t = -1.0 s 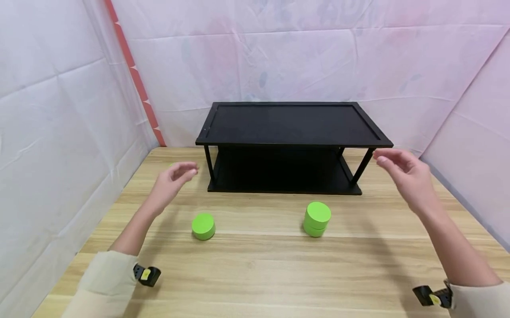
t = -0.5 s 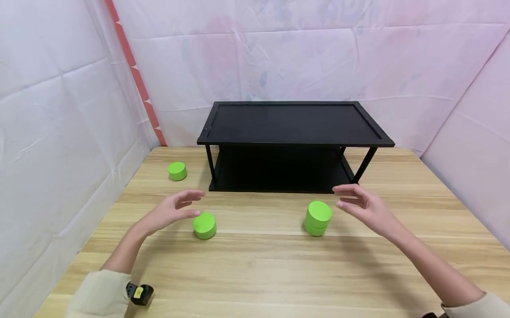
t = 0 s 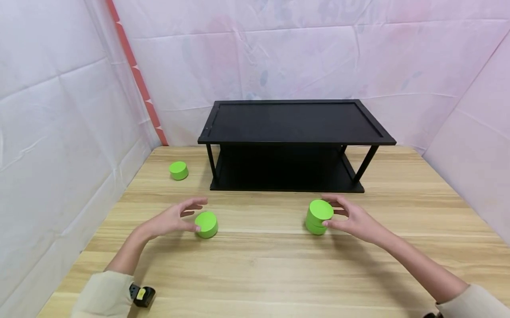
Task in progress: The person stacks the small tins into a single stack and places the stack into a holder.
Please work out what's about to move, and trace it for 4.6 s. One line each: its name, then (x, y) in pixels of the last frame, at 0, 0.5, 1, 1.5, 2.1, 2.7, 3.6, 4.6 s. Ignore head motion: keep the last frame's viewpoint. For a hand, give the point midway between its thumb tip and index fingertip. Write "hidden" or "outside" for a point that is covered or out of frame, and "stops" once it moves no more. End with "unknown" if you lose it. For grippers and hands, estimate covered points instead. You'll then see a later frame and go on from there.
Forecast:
small round green tin: (206, 224) (207, 225) (206, 225) (206, 224) (206, 225) (208, 220) (212, 211) (221, 208)
left hand: (207, 216) (208, 223) (210, 224) (211, 226) (211, 227) (211, 221) (216, 212) (225, 208)

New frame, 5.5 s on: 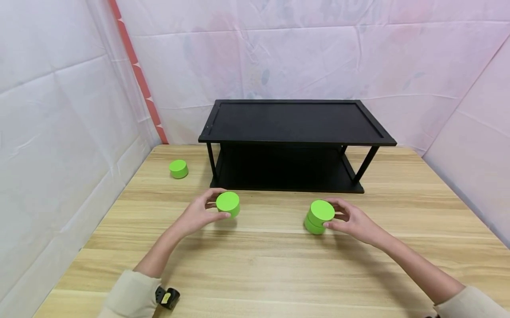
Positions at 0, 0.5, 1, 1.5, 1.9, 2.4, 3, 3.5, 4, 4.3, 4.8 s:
small round green tin: (228, 204) (233, 203) (238, 201) (241, 200) (246, 199) (252, 199) (257, 199) (262, 198) (270, 198) (275, 198) (284, 199)
left hand: (232, 205) (237, 204) (242, 202) (246, 201) (251, 199) (257, 200) (262, 200) (268, 199) (275, 198) (280, 199) (290, 200)

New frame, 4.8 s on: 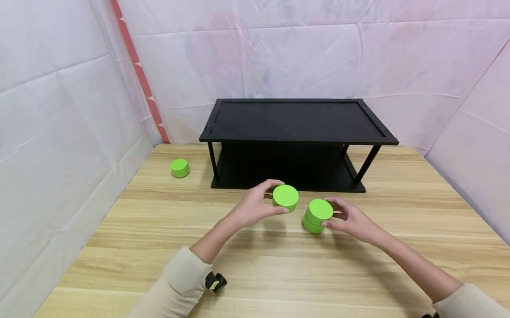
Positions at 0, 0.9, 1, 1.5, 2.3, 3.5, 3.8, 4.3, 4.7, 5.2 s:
small round green tin: (285, 198) (298, 199) (298, 199) (302, 198) (311, 197) (322, 202) stops
left hand: (291, 199) (304, 199) (305, 199) (309, 198) (318, 198) (330, 201) stops

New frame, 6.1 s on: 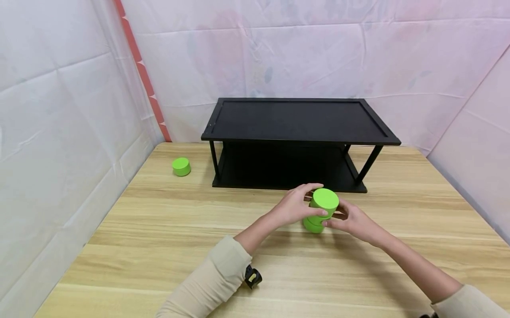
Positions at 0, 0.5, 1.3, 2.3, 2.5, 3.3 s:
left hand: (332, 201) (331, 201) (330, 201) (271, 189) (253, 183) (199, 161)

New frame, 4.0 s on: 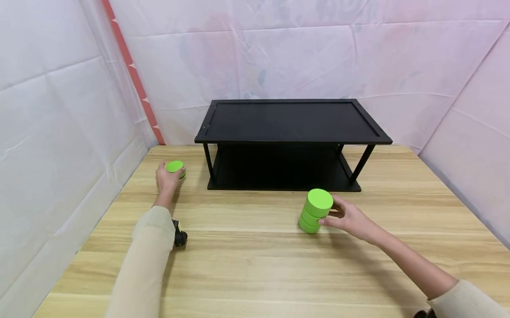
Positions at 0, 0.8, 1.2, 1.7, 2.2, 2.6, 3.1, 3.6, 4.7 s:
small round green tin: hidden (175, 169) (177, 170) (179, 170) (180, 171) (180, 172) (181, 173) (188, 173) (200, 179)

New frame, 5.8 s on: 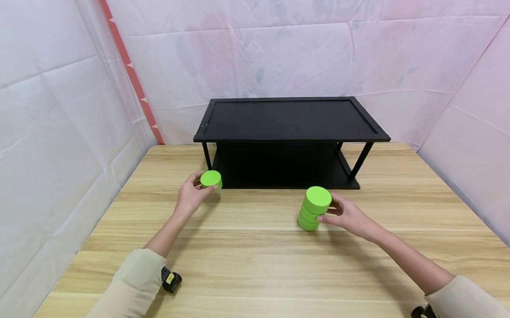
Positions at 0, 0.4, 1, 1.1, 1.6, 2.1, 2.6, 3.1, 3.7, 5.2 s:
small round green tin: (211, 181) (216, 182) (221, 182) (222, 182) (226, 182) (232, 181) (237, 181) (247, 182) (257, 184) (283, 179)
left hand: (213, 179) (218, 180) (223, 181) (224, 181) (228, 180) (235, 180) (242, 180) (251, 182) (263, 183) (289, 177)

